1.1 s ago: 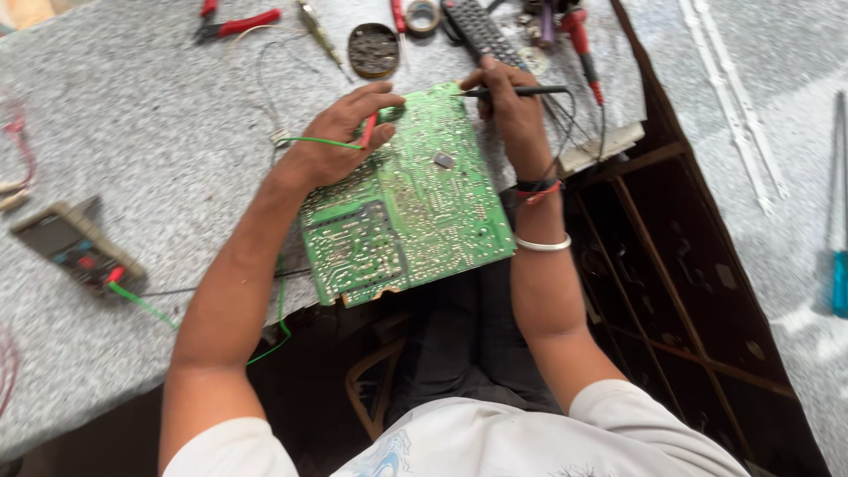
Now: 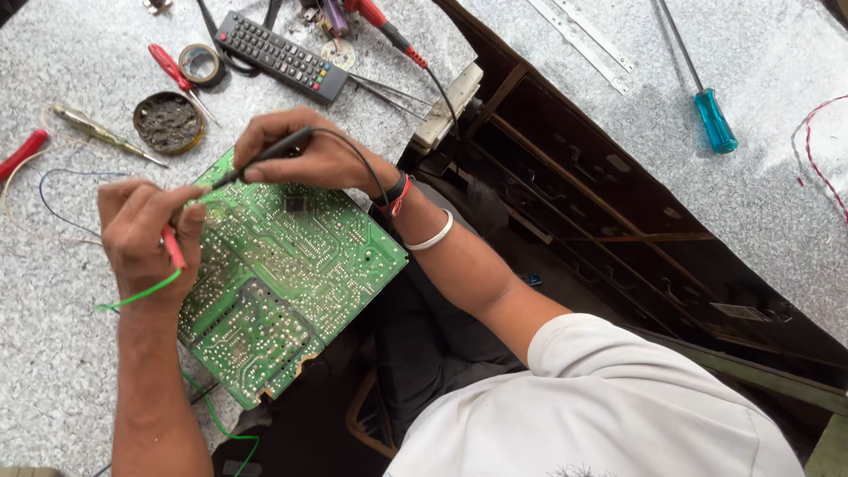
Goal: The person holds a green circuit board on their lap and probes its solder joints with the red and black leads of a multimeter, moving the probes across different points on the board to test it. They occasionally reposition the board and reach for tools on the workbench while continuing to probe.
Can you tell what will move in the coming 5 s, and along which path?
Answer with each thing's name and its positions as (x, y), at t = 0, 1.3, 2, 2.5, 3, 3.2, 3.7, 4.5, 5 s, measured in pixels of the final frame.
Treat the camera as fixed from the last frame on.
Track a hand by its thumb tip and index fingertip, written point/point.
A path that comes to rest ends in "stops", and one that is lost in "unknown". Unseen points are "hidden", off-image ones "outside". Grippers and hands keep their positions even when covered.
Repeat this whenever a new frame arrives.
green circuit board: (281, 272) (281, 272) (281, 272) (281, 272) (281, 272) (281, 272) (281, 272) (282, 246) (277, 248)
red multimeter probe: (172, 246) (173, 251) (183, 248) (188, 252) (167, 232) (183, 217) (187, 203) (177, 188) (172, 189)
black multimeter probe: (265, 155) (259, 157) (258, 162) (264, 165) (291, 111) (306, 93) (310, 81) (318, 70) (318, 70)
left hand: (206, 196)/(198, 196) (219, 208)/(209, 204) (226, 209)/(211, 213) (232, 213)/(213, 216) (164, 218)/(192, 179) (184, 190)/(205, 184) (202, 168)/(215, 175) (202, 164)/(214, 154) (199, 166)/(215, 154)
right hand: (250, 184)/(238, 169) (240, 177)/(258, 171) (245, 185)/(236, 172) (248, 182)/(244, 176) (268, 108)/(270, 119) (288, 73)/(291, 100) (296, 59)/(295, 87) (305, 48)/(302, 70) (305, 50)/(301, 71)

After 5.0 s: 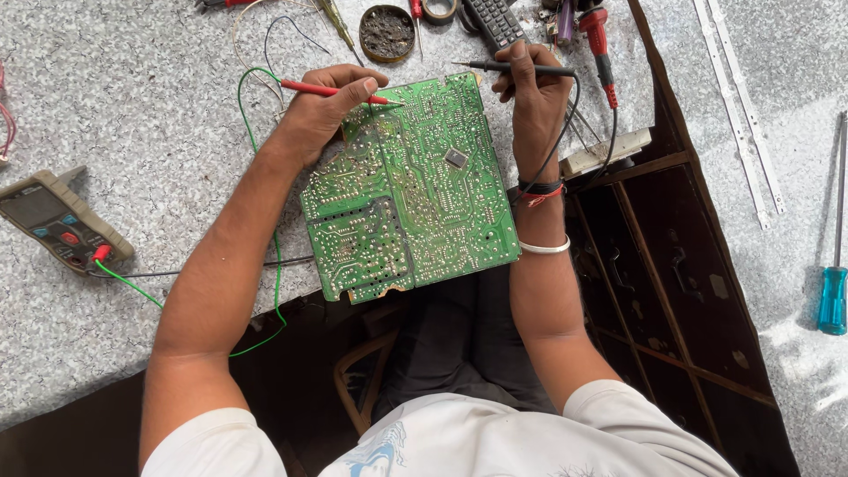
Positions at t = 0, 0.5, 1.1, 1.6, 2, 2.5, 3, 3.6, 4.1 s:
red multimeter probe: (338, 93) (337, 95) (333, 96) (333, 97) (324, 91) (331, 95) (342, 104) (346, 108) (344, 101)
black multimeter probe: (517, 68) (515, 70) (517, 71) (505, 89) (502, 87) stops
left hand: (373, 87)/(384, 86) (373, 89)/(384, 86) (370, 89)/(382, 91) (360, 84)/(378, 92) (342, 69)/(367, 87) (362, 79)/(376, 87) (378, 101)/(393, 90) (384, 105)/(400, 88) (378, 93)/(392, 95)
right hand: (521, 47)/(500, 61) (517, 49)/(497, 61) (510, 54)/(491, 57) (467, 94)/(469, 78) (465, 94)/(471, 70) (461, 91)/(469, 66) (460, 90)/(466, 65) (461, 90)/(468, 65) (469, 83)/(471, 61)

